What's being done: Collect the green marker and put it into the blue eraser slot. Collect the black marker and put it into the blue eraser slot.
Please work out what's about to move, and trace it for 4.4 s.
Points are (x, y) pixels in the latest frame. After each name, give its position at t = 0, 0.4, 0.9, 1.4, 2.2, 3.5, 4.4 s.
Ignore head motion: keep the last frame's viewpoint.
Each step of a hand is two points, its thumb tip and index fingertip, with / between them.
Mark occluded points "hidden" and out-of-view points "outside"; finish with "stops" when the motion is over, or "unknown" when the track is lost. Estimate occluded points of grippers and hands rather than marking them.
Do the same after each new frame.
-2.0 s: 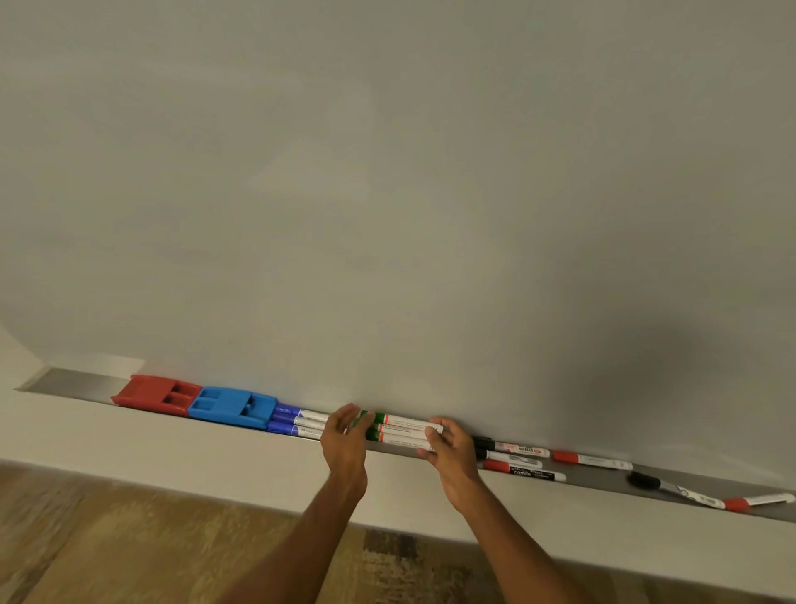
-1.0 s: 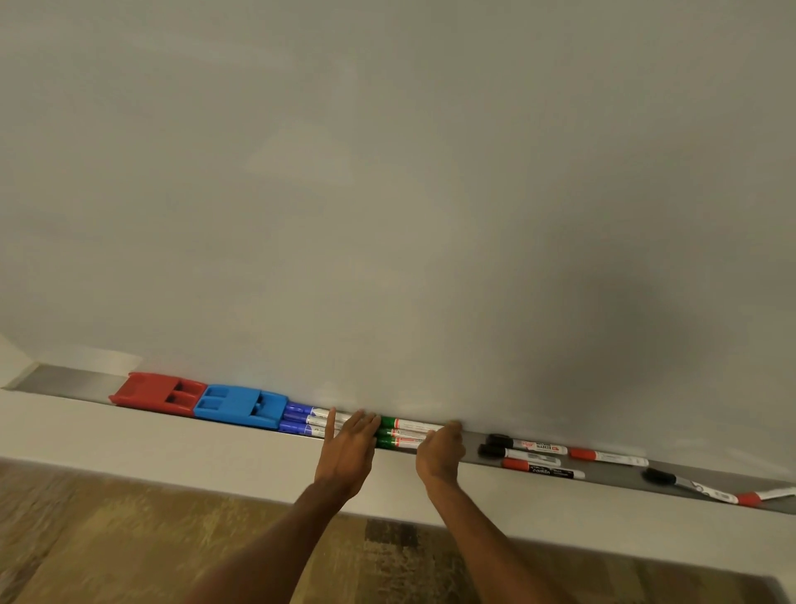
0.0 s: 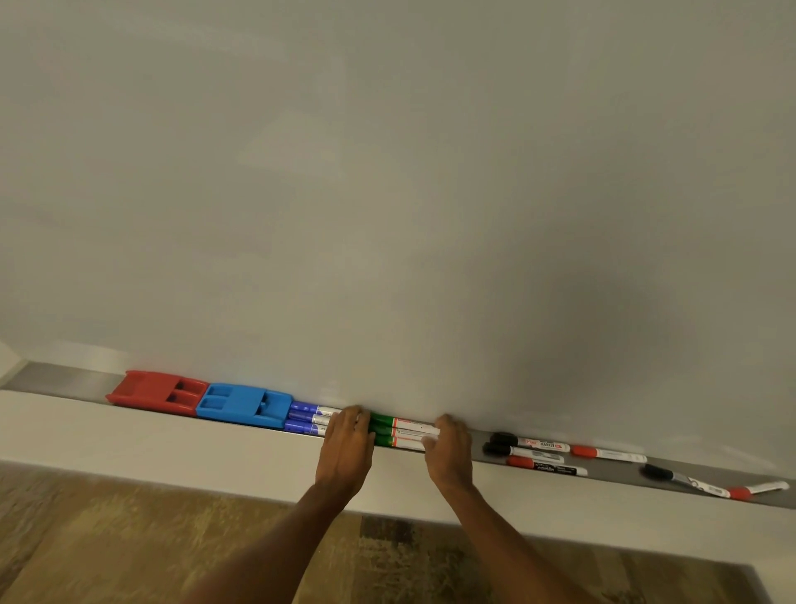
black marker: (524, 453) (524, 453) (524, 453) (524, 453) (549, 456) (509, 471) (508, 472)
left hand: (372, 437)/(368, 416) (372, 435)/(367, 414) (426, 445)/(420, 424) (503, 465)/(493, 439) (527, 472)/(521, 457) (514, 462)/(513, 459) (514, 466)/(511, 457)
right hand: (428, 435)/(436, 422) (428, 435)/(447, 415) (500, 448)/(502, 439) (556, 463)/(552, 452) (593, 461)/(580, 453) (574, 480)/(568, 468) (567, 458)/(557, 447)

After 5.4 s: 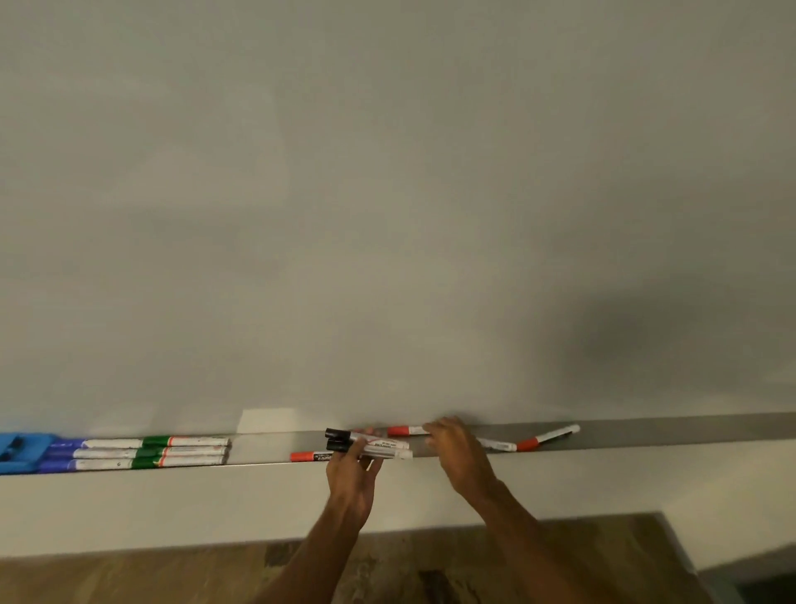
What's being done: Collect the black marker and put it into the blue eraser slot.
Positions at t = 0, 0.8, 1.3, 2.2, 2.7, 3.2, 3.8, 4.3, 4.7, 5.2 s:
black marker: (371, 450) (382, 454) (350, 448) (240, 466) (266, 462) (265, 453) (281, 448) (276, 453) stops
black marker: (367, 438) (380, 445) (349, 437) (243, 456) (267, 452) (268, 442) (283, 440) (279, 444) stops
black marker: (488, 443) (462, 436) (356, 428) (246, 445) (272, 441) (273, 430) (288, 429) (284, 435) stops
red marker: (321, 456) (321, 456) (321, 456) (362, 454) (386, 454) stops
left hand: (367, 442)/(366, 432) (376, 440)/(381, 436) (353, 438)/(355, 429) (229, 453)/(225, 446) (257, 451)/(256, 444) (257, 440)/(258, 433) (214, 435)/(218, 420) (236, 456)/(245, 423) (235, 458)/(250, 430) (234, 456)/(248, 433)
right hand: (426, 439)/(418, 424) (463, 445)/(462, 420) (355, 432)/(358, 430) (323, 460)/(329, 473) (304, 443)/(312, 426) (293, 434)/(290, 429) (306, 433)/(304, 428) (290, 435)/(309, 432) (281, 446)/(312, 430) (282, 449)/(306, 426)

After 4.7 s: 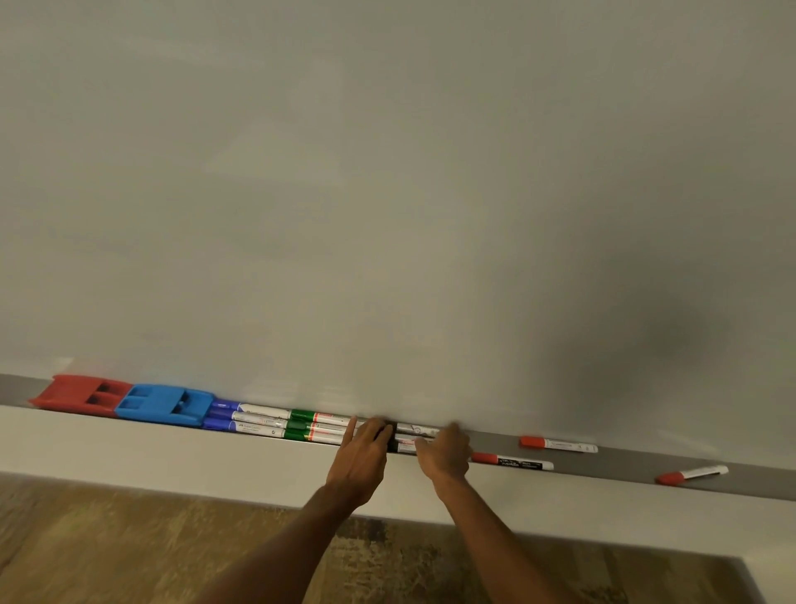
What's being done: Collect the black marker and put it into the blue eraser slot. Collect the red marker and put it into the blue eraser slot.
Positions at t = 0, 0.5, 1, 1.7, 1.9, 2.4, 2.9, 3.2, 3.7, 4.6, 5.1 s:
red marker: (512, 461) (512, 461) (512, 461) (512, 461) (512, 461) (505, 460) (506, 444) (515, 449) (511, 457) (569, 461) (583, 464)
red marker: (558, 445) (558, 445) (558, 445) (558, 445) (558, 445) (558, 445) (558, 445) (547, 442) (541, 454) (563, 450) (578, 455)
left hand: (382, 445)/(392, 419) (380, 442)/(390, 422) (370, 440)/(385, 418) (370, 439)/(385, 422) (398, 442)/(409, 426) (480, 459)/(475, 436) (518, 438)/(532, 440) (512, 439)/(526, 437) (516, 447)/(521, 444) (576, 450)/(586, 447) (595, 457)/(595, 449)
right hand: (422, 439)/(449, 427) (424, 443)/(444, 423) (417, 439)/(432, 426) (424, 441)/(431, 424) (456, 442)/(456, 432) (519, 464)/(507, 449) (524, 447)/(515, 443) (565, 449)/(555, 437) (573, 457)/(562, 445) (625, 461)/(610, 445) (694, 486)/(687, 470)

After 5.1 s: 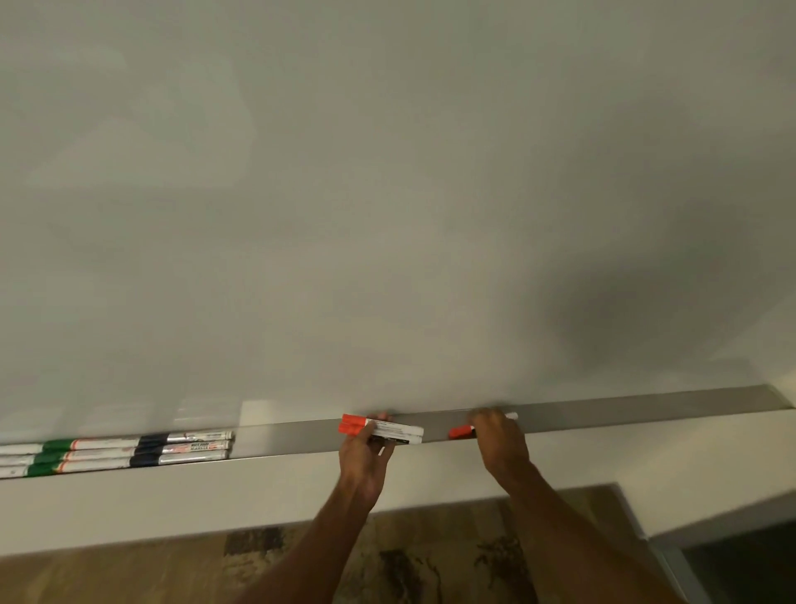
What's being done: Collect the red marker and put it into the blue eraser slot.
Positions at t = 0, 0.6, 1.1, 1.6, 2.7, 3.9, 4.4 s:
red marker: (379, 435) (371, 439) (342, 440) (284, 447) (293, 441) (269, 450) (269, 450)
red marker: (383, 426) (375, 429) (347, 430) (291, 435) (302, 432) (278, 440) (277, 440)
red marker: (480, 426) (441, 421) (345, 420) (285, 428) (292, 424) (267, 432) (268, 431)
left hand: (377, 427)/(378, 418) (365, 426)/(372, 425) (347, 432)/(348, 423) (275, 432)/(276, 427) (202, 433)/(212, 416) (220, 443)/(244, 422) (231, 441)/(246, 422)
right hand: (474, 435)/(473, 420) (441, 423)/(437, 412) (343, 425)/(344, 426) (300, 421)/(301, 413) (319, 421)/(319, 420) (292, 432)/(298, 422) (292, 451)/(301, 418)

